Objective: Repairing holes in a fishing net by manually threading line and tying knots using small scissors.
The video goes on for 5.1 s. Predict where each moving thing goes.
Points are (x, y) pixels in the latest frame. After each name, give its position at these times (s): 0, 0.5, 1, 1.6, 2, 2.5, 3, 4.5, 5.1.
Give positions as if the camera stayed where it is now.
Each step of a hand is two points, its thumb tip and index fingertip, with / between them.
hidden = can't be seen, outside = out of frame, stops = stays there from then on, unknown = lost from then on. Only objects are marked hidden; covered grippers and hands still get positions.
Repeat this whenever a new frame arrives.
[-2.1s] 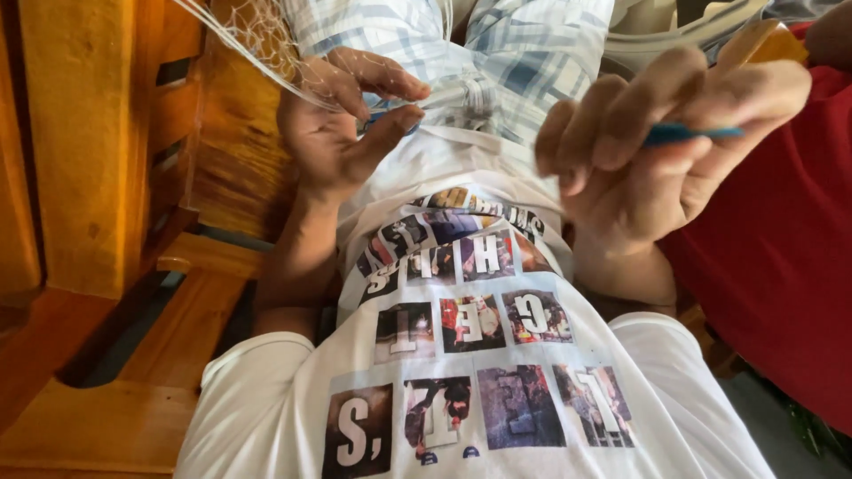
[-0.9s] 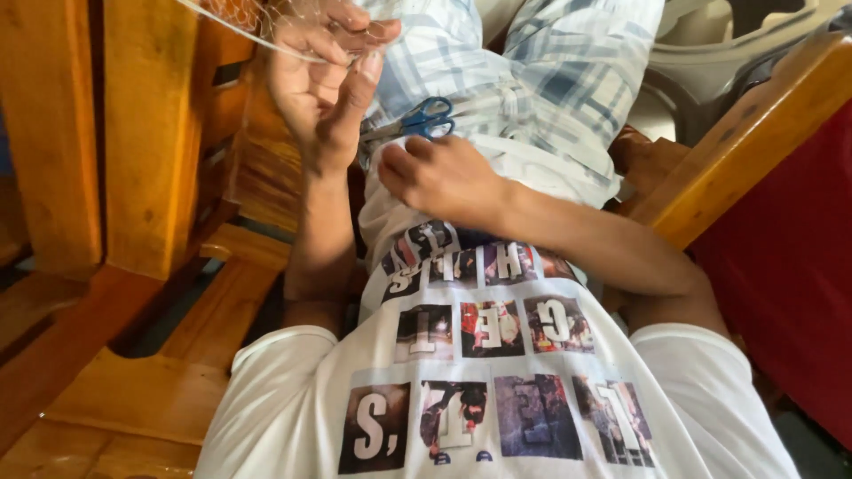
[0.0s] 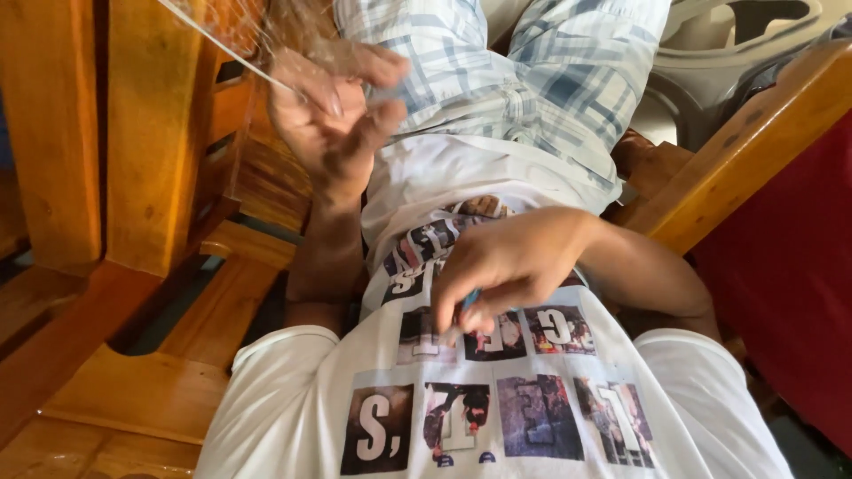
blue netting needle: (470, 301) (513, 147) (481, 173) (459, 180) (490, 114) (528, 33) (552, 37) outside (583, 35)
small blue-handled scissors: (453, 333) (426, 131) (416, 131) (406, 137) (426, 160) (444, 147) stops
white fishing net with edge cord: (253, 37) (276, 61) (274, 66) (283, 64) (288, 14) (280, 4) outside outside outside
left hand: (396, 107)/(338, 97) (446, 177)/(380, 147) (449, 172)/(388, 144) (440, 163)/(384, 134) (306, 68)/(342, 73) (289, 51)/(306, 30) (312, 31)/(349, 37) (430, 56)/(402, 56) (437, 175)/(436, 112)
right hand: (465, 316)/(448, 324) (439, 154)/(448, 142) (417, 137)/(426, 121) (414, 126)/(417, 99) (413, 173)/(404, 138) (504, 1)/outside (526, 3)/(512, 6) outside (471, 160)/(466, 140)

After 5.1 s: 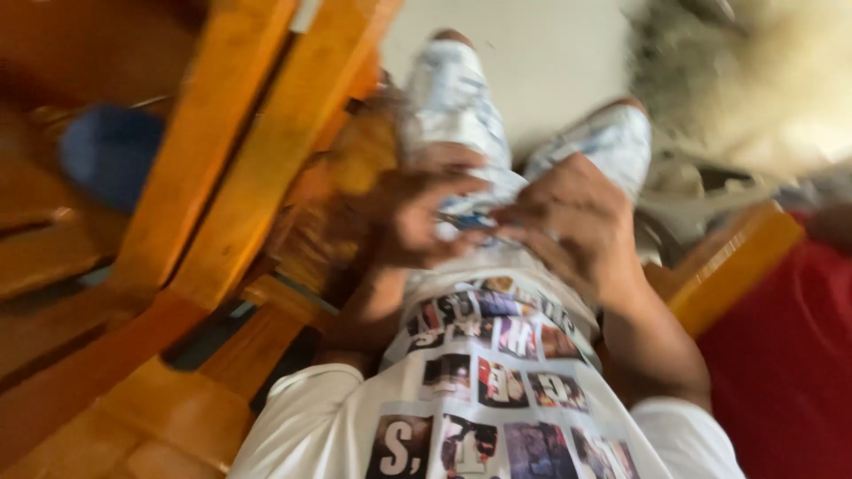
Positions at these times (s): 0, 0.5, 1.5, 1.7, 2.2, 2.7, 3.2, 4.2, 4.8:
blue netting needle: (590, 156) (606, 187) (543, 134) (554, 126) (510, 193) (532, 159) (525, 159) (524, 190) (523, 199)
white fishing net with edge cord: (401, 89) (391, 78) (375, 96) (375, 101) (388, 106) (396, 119) (375, 133) (371, 144) (373, 147)
left hand: (473, 239)/(481, 192) (497, 202)/(501, 195) (441, 166)/(435, 159) (438, 168)/(435, 158) (450, 187)/(442, 171) (434, 179)/(391, 146) (388, 182)/(386, 169) (455, 201)/(407, 194) (450, 199)/(407, 193)
right hand: (503, 229)/(501, 214) (579, 198)/(575, 184) (488, 145)/(488, 139) (496, 136)/(499, 132) (454, 200)/(451, 169) (473, 161)/(477, 153) (475, 159)/(481, 152) (465, 183)/(469, 178) (458, 188)/(465, 181)

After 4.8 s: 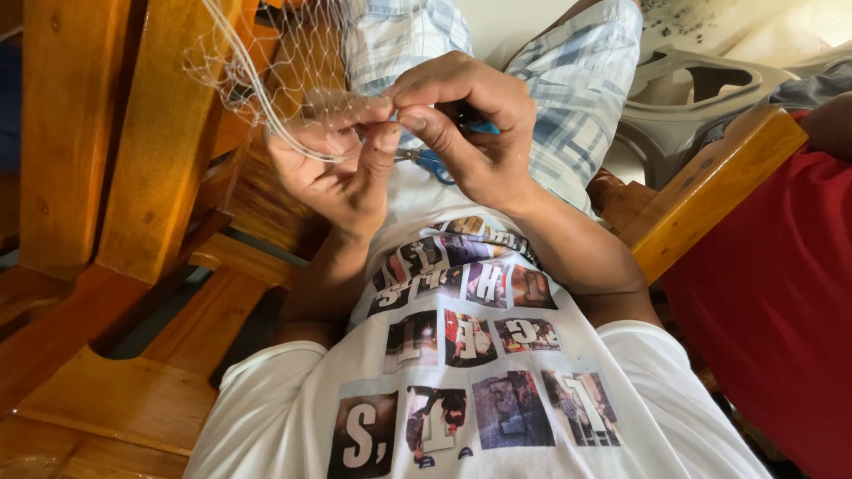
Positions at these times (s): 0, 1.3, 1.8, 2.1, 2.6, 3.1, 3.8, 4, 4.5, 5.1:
blue netting needle: (479, 128) (379, 246) (430, 140) (434, 135) (423, 115) (424, 119) (414, 102) (409, 99) (399, 117) (492, 222)
white fishing net with edge cord: (277, 73) (270, 65) (279, 68) (286, 69) (301, 67) (289, 66) (276, 63) (275, 65) (272, 66) (266, 73)
left hand: (391, 136)/(335, 133) (397, 137)/(336, 141) (396, 144)/(342, 138) (391, 139)/(344, 152) (398, 120)/(355, 146) (391, 118)/(342, 137) (375, 109)/(331, 138) (374, 111)/(335, 138) (358, 122)/(331, 137) (371, 122)/(322, 142)
right hand: (397, 120)/(404, 110) (358, 305)/(359, 312) (420, 162)/(452, 92) (428, 144)/(438, 104) (439, 123)/(418, 79) (418, 126)/(408, 88) (409, 106)/(402, 85) (419, 99)/(401, 85) (391, 125)/(377, 95) (426, 226)/(438, 228)

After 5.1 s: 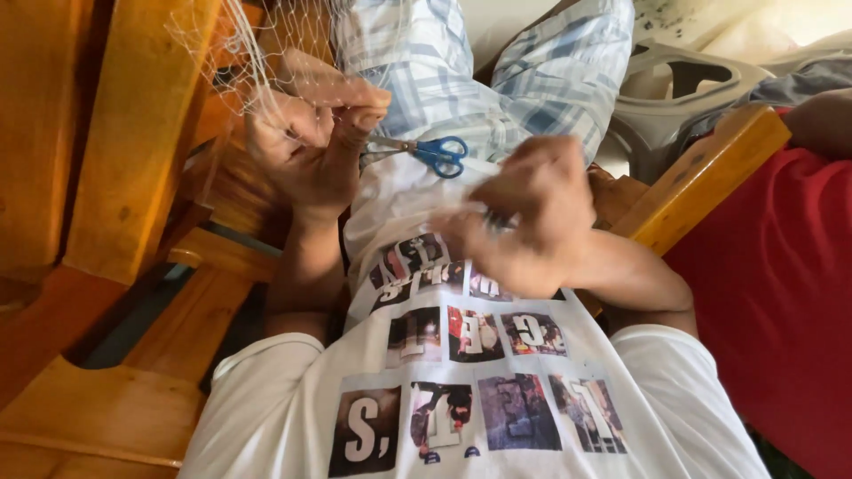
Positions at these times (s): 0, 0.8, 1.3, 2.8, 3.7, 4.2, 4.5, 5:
blue netting needle: (498, 217) (484, 241) (476, 253) (536, 231) (410, 90) (433, 309) (443, 209) (503, 181)
white fishing net with edge cord: (260, 56) (252, 46) (246, 59) (262, 60) (288, 41) (265, 44) (266, 53) (251, 50)
left hand: (372, 110)/(320, 131) (358, 137)/(302, 129) (372, 129)/(325, 131) (397, 110)/(345, 120) (366, 84)/(373, 96) (362, 96)/(347, 102) (336, 99)/(344, 93) (372, 88)/(331, 111)
right hand: (429, 220)/(443, 223) (422, 204)/(401, 206) (426, 235)/(405, 232) (466, 253)/(453, 219) (424, 88)/(418, 73) (417, 288)/(429, 305) (442, 165)/(425, 144) (448, 171)/(477, 172)

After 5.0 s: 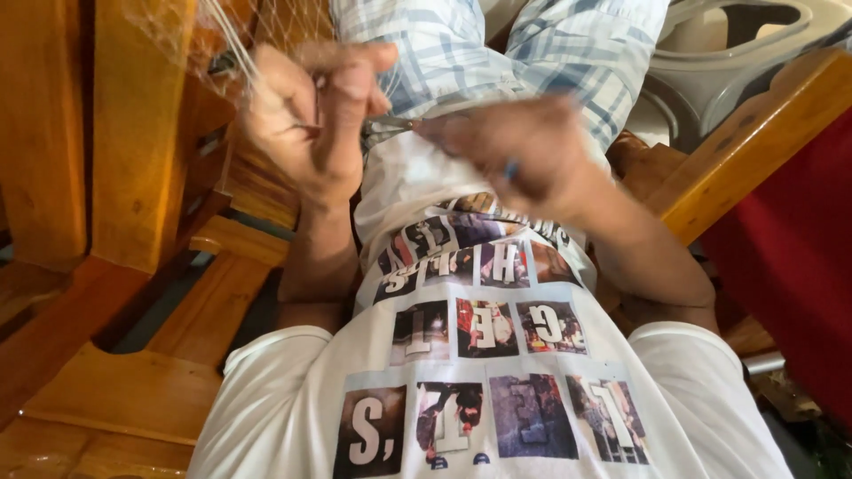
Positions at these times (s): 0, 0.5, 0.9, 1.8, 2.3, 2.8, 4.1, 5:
blue netting needle: (511, 169) (437, 72) (429, 108) (426, 80) (398, 154) (513, 92) (490, 220) (467, 238)
white fishing net with edge cord: (233, 43) (272, 46) (290, 37) (277, 46) (269, 35) (268, 52) (277, 34) (281, 27)
left hand: (364, 76)/(323, 103) (418, 119)/(364, 105) (417, 137)/(376, 114) (432, 184)/(366, 117) (400, 107)/(364, 111) (417, 117)/(361, 120) (408, 113)/(351, 115) (387, 117)/(348, 139)
right hand: (453, 160)/(483, 161) (443, 56)/(448, 57) (402, 153)/(389, 108) (414, 83)/(430, 77) (403, 150)/(401, 142) (472, 119)/(498, 69) (488, 210)/(430, 185) (420, 220)/(387, 199)

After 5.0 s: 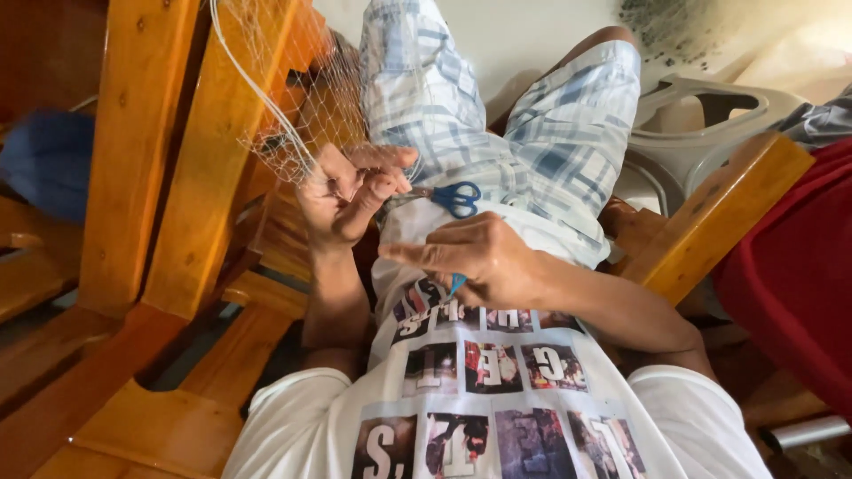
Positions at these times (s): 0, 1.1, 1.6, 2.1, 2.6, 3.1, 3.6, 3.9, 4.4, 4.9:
blue netting needle: (458, 281) (397, 150) (386, 167) (428, 133) (386, 161) (398, 176) (415, 303) (445, 201) (409, 323) hidden
white fishing net with edge cord: (309, 117) (302, 113) (306, 109) (310, 106) (340, 97) (346, 92) (322, 102) (312, 115) (308, 122) (289, 123)
left hand: (390, 182)/(358, 199) (363, 172)/(371, 175) (365, 177)/(361, 175) (370, 175)/(370, 170) (375, 180)/(376, 161) (380, 177)/(382, 163) (381, 172)/(373, 172) (373, 179)/(370, 169) (366, 196)/(361, 181) (381, 183)/(350, 177)
right hand: (418, 266)/(390, 248) (407, 163)/(398, 139) (401, 160)/(397, 150) (358, 228)/(359, 234) (385, 165)/(383, 152) (394, 176)/(392, 164) (373, 332)/(371, 352) (418, 203)/(432, 160) (389, 292)/(361, 260) (494, 191)/(460, 165)

